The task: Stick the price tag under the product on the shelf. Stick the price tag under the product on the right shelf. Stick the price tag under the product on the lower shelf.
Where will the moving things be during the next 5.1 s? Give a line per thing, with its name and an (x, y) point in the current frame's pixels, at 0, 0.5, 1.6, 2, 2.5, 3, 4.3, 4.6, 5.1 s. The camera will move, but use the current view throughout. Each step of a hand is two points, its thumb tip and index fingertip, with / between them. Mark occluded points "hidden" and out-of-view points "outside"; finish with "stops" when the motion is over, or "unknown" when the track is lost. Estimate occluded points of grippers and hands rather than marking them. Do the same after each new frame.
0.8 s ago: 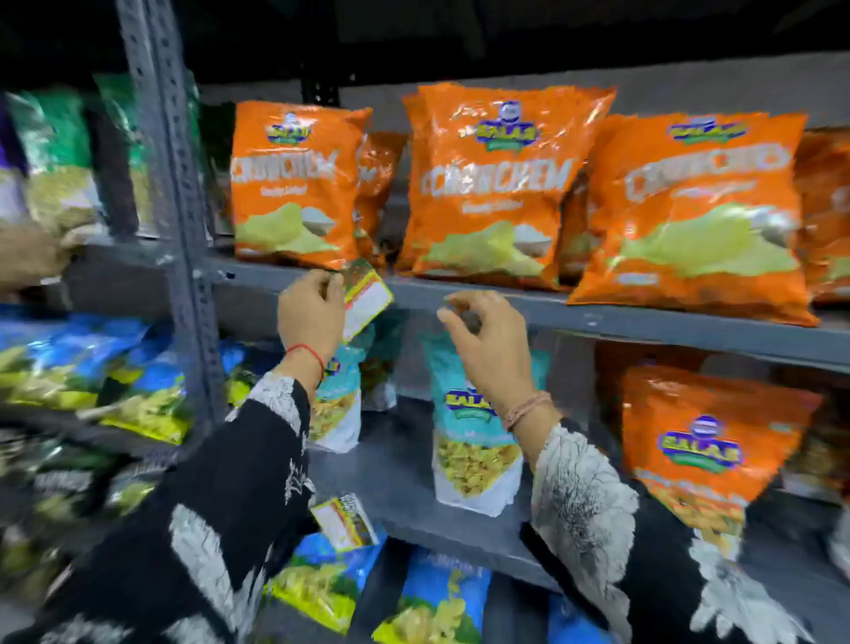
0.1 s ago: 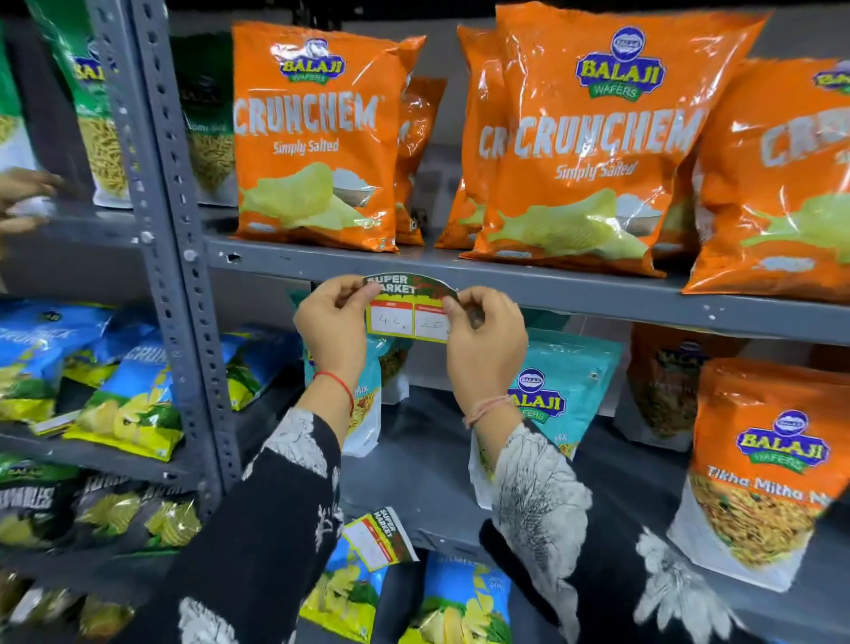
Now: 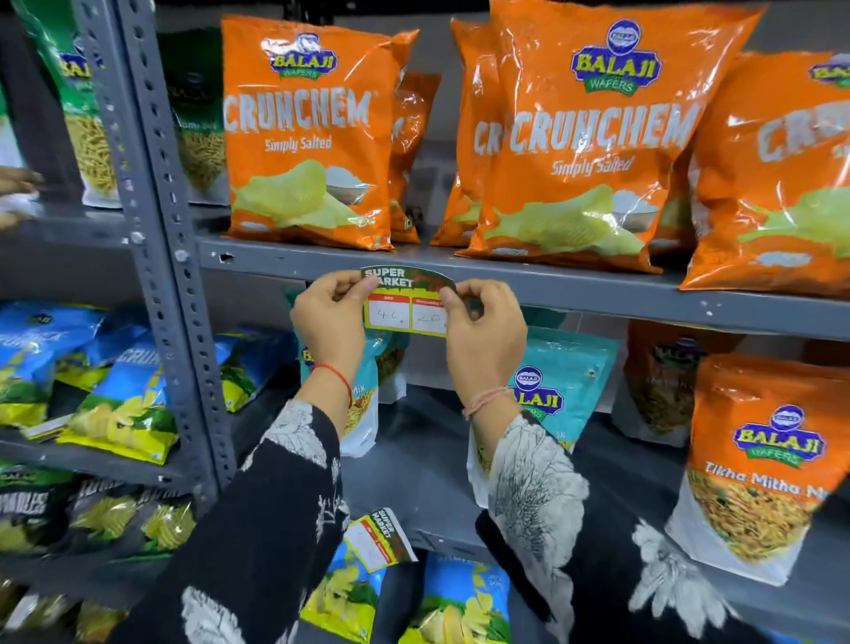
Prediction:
yellow supermarket price tag: (380, 539) (380, 539) (380, 539) (380, 539) (380, 539) (380, 539) (396, 553) stops
left hand: (373, 274)/(362, 275) (377, 263)/(352, 278) outside outside outside (779, 464)/(763, 500) (376, 540)/(366, 537) (378, 537)/(369, 533) (379, 529)/(362, 538)
right hand: (447, 288)/(453, 292) (443, 268)/(484, 278) outside outside outside outside (422, 542)/(426, 549) (427, 543)/(431, 553) (431, 539)/(454, 521)

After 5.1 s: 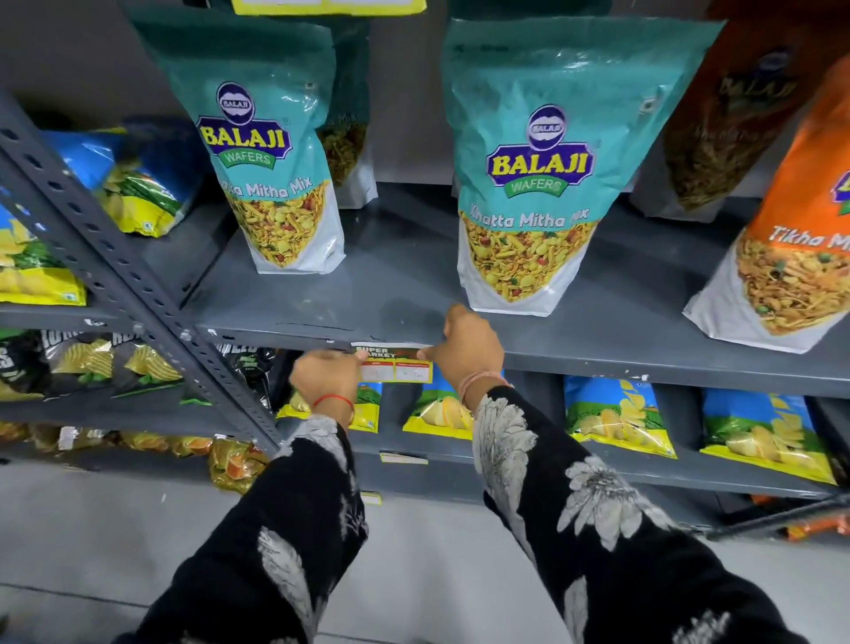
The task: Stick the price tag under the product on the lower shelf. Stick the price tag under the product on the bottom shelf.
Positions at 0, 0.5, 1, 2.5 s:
left hand: (363, 346)/(346, 356) (565, 410)/(560, 420) outside outside
right hand: (422, 350)/(447, 330) (795, 419)/(803, 395) outside outside

